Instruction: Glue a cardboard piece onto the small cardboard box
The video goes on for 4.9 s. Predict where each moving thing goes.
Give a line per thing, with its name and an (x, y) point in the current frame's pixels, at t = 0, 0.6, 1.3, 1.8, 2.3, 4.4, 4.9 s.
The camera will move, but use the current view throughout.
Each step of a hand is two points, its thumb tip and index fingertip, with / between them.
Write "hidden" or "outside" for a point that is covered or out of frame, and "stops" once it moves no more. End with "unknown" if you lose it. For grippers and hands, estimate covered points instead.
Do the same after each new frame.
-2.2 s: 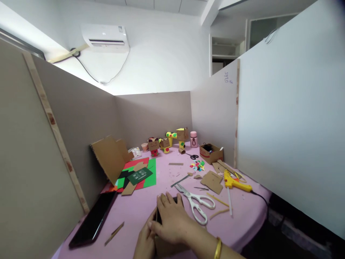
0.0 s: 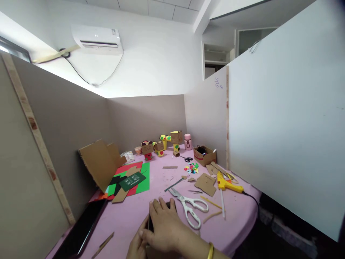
left hand: (148, 226)/(152, 214) (149, 227)/(154, 215) (149, 228)/(154, 214) (149, 230)/(152, 214) (149, 229)/(154, 214) outside/(177, 242) outside

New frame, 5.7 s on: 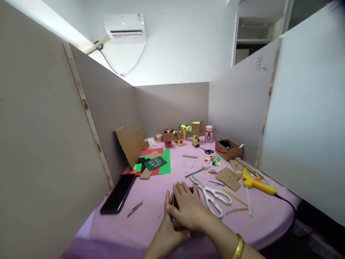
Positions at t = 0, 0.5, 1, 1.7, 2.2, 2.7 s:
small open cardboard box: (188, 214) (188, 215) (187, 215) (187, 212) (187, 214) (201, 222)
left hand: (194, 234)/(163, 192) (195, 233)/(164, 191) (191, 230)/(168, 192) (184, 233)/(168, 189) (179, 229)/(162, 189) (196, 246)/(177, 198)

